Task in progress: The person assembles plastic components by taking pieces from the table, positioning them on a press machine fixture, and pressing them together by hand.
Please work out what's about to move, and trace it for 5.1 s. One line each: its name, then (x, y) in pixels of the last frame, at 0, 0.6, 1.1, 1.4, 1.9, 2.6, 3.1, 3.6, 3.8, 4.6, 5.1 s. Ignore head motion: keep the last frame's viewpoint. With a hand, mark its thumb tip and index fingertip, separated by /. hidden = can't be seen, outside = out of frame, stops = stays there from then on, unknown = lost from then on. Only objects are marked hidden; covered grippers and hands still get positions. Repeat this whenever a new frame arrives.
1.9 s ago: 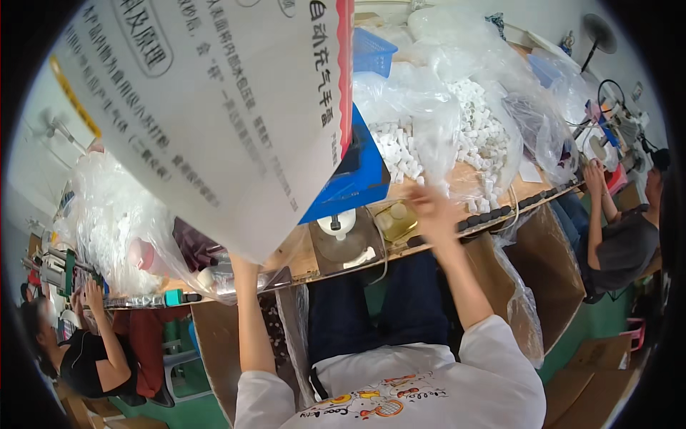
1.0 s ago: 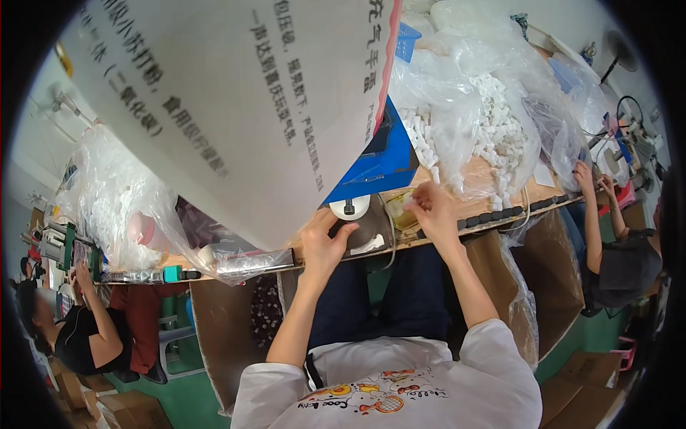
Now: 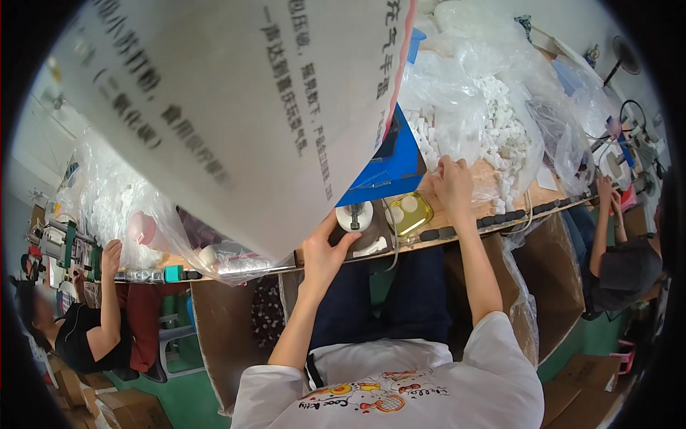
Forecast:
small white plastic insert: hidden hidden hidden (460, 179) (409, 201) (354, 224) hidden hidden hidden hidden hidden
small white plastic insert: hidden hidden hidden hidden hidden hidden hidden hidden hidden (469, 197) (454, 203)
left hand: (354, 234)/(344, 215) (249, 232)/(242, 229) (293, 204)/(290, 197) (348, 227)/(345, 215) (355, 223)/(344, 217) (352, 226)/(346, 223) (352, 229)/(343, 212) (324, 235)/(314, 219) (247, 282)/(233, 268) (353, 230)/(345, 218) (354, 232)/(349, 218)
right hand: (435, 171)/(440, 163) (363, 220)/(361, 213) (456, 176)/(459, 172) (460, 179)/(459, 174) (421, 205)/(419, 201) (359, 223)/(347, 214) (415, 166)/(420, 166) (363, 203)/(362, 194) (350, 222)/(349, 208) (467, 202)/(469, 198) (457, 202)/(458, 197)

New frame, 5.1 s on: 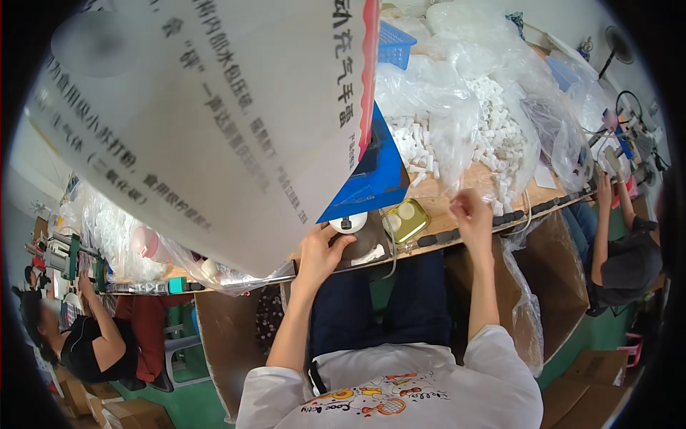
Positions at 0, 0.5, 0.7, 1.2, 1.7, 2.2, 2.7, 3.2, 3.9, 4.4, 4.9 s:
small white plastic insert: (454, 207) (402, 208) (369, 220) hidden hidden hidden hidden hidden hidden hidden hidden
small white plastic insert: hidden hidden hidden hidden hidden hidden hidden (471, 180) (404, 198) (405, 194) (359, 227)
left hand: (355, 239)/(349, 225) (357, 233)/(347, 223) (355, 235)/(347, 224) (351, 246)/(339, 229) (345, 234)/(337, 222) (252, 256)/(244, 250) (308, 214)/(302, 205) (354, 236)/(345, 223) (353, 236)/(341, 227) stops
right hand: (457, 206)/(458, 201) (411, 212)/(409, 208) (381, 218)/(378, 211) (424, 183)/(417, 171) (381, 208)/(378, 196) (350, 230)/(350, 220) (458, 166)/(461, 163) (476, 174)/(476, 173) (414, 197)/(411, 189) (413, 195)/(407, 189) (361, 224)/(357, 214)

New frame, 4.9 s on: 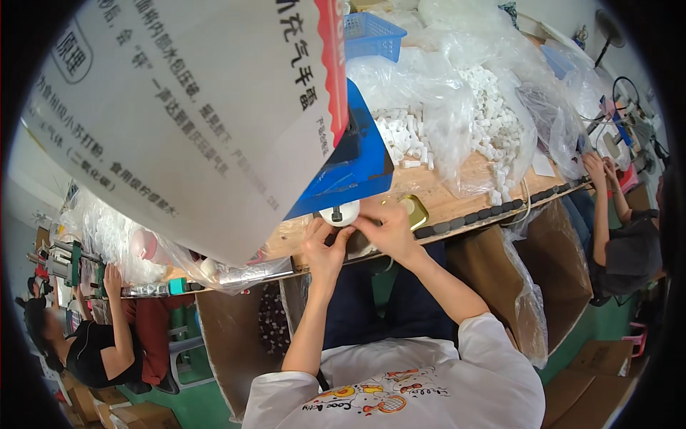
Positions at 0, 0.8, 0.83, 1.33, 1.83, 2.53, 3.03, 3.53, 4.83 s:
left hand: (348, 227)/(339, 222) (356, 232)/(341, 216) (357, 233)/(342, 217) (347, 234)/(334, 204) (335, 223)/(323, 211) (226, 302)/(204, 287) (271, 119)/(255, 111) (275, 171)/(265, 153) (314, 247)/(300, 233)
right hand: (357, 217)/(353, 207) (411, 154)/(405, 142) (411, 156)/(405, 144) (425, 142)/(423, 123) (433, 144)/(430, 137) (434, 142)/(436, 133) (445, 172)/(447, 164) (418, 179)/(421, 171) (472, 104)/(475, 97)

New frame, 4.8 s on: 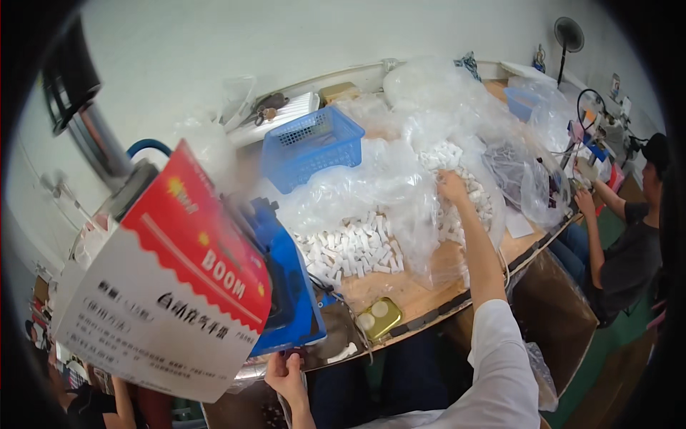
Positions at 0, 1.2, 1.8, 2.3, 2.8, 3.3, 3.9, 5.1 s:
maroon plastic tube: (286, 356) (299, 342) (315, 340) (317, 341) (318, 339) (314, 338) (312, 318) hidden
small white plastic insert: hidden (450, 271) (446, 275) (361, 314) (320, 335) hidden hidden hidden
clear plastic bag of white parts: (456, 193) (434, 231) stops
left hand: (294, 352)/(281, 340) (307, 350)/(290, 335) (325, 336)/(315, 327) (327, 335)/(314, 327) (322, 337)/(313, 329) (323, 343)/(306, 323) (318, 382)/(317, 377) (391, 385)/(388, 384)
right hand: (434, 181)/(436, 172) (442, 274)/(448, 268) (441, 279)/(446, 270) (367, 315)/(359, 306) (332, 330)/(317, 322) (396, 288)/(394, 283) (478, 312)/(481, 308) (360, 377)/(358, 371)

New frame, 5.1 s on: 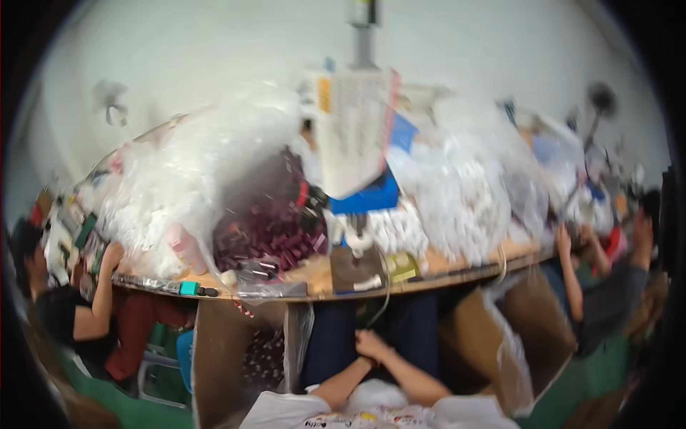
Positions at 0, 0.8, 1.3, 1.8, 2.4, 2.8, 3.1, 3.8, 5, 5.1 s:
printed card with red border: (352, 131) (352, 131) (352, 131) (352, 131) (354, 133) (324, 173) (315, 173) (334, 204) (315, 148) (318, 144)
left hand: (384, 359)/(381, 358) (385, 363)/(384, 362) (386, 361)/(386, 356) (381, 356)/(385, 348) (315, 91)/(331, 83) (292, 118)/(316, 107) (280, 122)/(292, 115) (310, 172)/(311, 153) (231, 90)/(272, 73) (227, 88)/(274, 76)
right hand: (358, 342)/(358, 336) (359, 351)/(360, 348) (365, 168)/(316, 126) (329, 174)/(299, 79) (353, 116)/(331, 70) (344, 157)/(331, 104) (349, 129)/(342, 99) (380, 173)/(378, 148) (323, 223)/(285, 192) (320, 230)/(289, 193)

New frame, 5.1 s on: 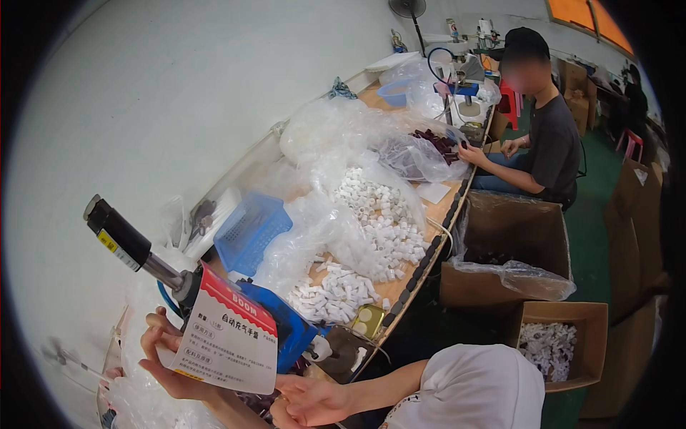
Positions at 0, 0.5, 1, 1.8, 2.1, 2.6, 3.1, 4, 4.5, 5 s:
printed card with red border: (227, 338) (232, 337) (227, 333) (210, 334) stops
maroon plastic tube: hidden hidden hidden hidden hidden hidden (330, 368) (321, 428) hidden hidden
maroon plastic tube: hidden hidden hidden hidden hidden hidden hidden hidden (287, 414) (307, 401)
left hand: (138, 357)/(152, 323) (140, 360)/(166, 340) (141, 353)/(161, 336) (363, 394)/(366, 389) (382, 380)/(382, 377) (342, 397)/(337, 391) (339, 354)/(328, 351) (331, 426)/(321, 426) (289, 419)/(281, 412) (313, 403)/(301, 398)
right hand: (289, 399)/(246, 389) (295, 397)/(245, 391) (278, 406)/(234, 387) (405, 427)/(403, 428) (404, 424)/(404, 425) (410, 326)/(408, 324) (382, 297)/(380, 292) (380, 286)/(382, 280) (337, 353)/(335, 347) (341, 353)/(332, 348)

